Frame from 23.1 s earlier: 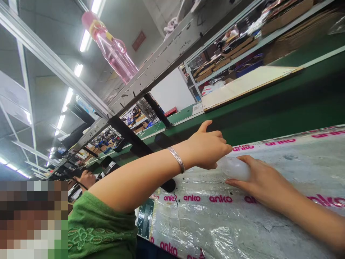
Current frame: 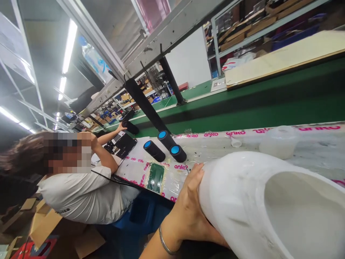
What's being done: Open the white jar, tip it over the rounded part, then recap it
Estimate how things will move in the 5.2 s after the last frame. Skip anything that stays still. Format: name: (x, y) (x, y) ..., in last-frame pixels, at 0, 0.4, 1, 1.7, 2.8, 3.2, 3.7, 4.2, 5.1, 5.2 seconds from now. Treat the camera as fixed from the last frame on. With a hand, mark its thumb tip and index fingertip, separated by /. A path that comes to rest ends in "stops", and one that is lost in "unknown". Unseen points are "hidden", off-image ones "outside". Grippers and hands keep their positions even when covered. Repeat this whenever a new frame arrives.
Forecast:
large white plastic jar: (272, 212) (239, 175) (229, 123) (231, 118) (235, 116) (236, 115) (236, 114) (237, 114) stops
left hand: (231, 233)/(204, 172) (221, 216)/(202, 142) (204, 140)/(218, 96) (212, 130)/(229, 92) (215, 127)/(232, 93) (216, 128)/(232, 90) (216, 127)/(235, 88) (214, 127)/(234, 88) (216, 126)/(235, 87) (218, 126)/(236, 87)

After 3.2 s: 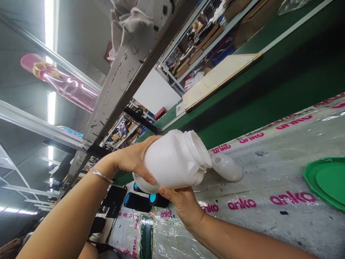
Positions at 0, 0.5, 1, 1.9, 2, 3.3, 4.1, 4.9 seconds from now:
left hand: (152, 186)/(164, 138) (152, 186)/(165, 136) (152, 185)/(165, 136) (152, 185)/(165, 136) (153, 184)/(165, 135) (152, 181)/(163, 135) (153, 168)/(160, 135) (152, 174)/(159, 138)
right hand: (159, 190)/(159, 171) (159, 188)/(160, 170) (160, 188)/(161, 168) (159, 187)/(161, 168) (159, 187)/(161, 168) (159, 186)/(163, 164) (160, 183)/(172, 162) (158, 187)/(171, 163)

